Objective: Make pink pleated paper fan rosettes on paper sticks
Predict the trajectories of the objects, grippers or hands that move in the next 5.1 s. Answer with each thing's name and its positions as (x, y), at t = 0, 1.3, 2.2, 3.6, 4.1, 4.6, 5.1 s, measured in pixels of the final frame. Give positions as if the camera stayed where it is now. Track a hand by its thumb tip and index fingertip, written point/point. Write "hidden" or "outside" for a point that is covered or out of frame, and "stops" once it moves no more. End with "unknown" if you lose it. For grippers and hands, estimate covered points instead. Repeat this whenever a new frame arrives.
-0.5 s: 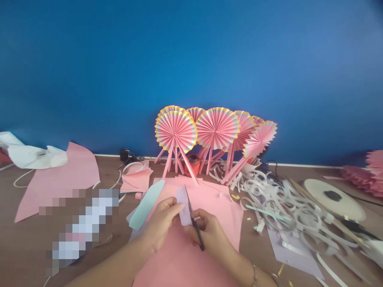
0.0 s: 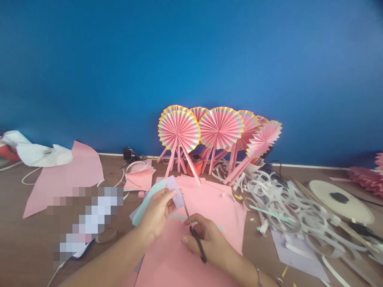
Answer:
small folded lilac paper: (175, 192) (175, 193) (175, 192) (182, 198) (183, 197) (185, 201) (187, 205)
left hand: (179, 189)/(179, 190) (179, 190)/(179, 192) (179, 189)/(179, 190) (183, 195)/(181, 200) (184, 196)/(180, 203) (187, 199)/(185, 205) (189, 202)/(185, 210)
right hand: (180, 244)/(185, 229) (182, 239)/(186, 233) (182, 236)/(187, 233) (184, 233)/(188, 229) (185, 234)/(189, 230) (187, 231)/(190, 227) (186, 230)/(190, 227)

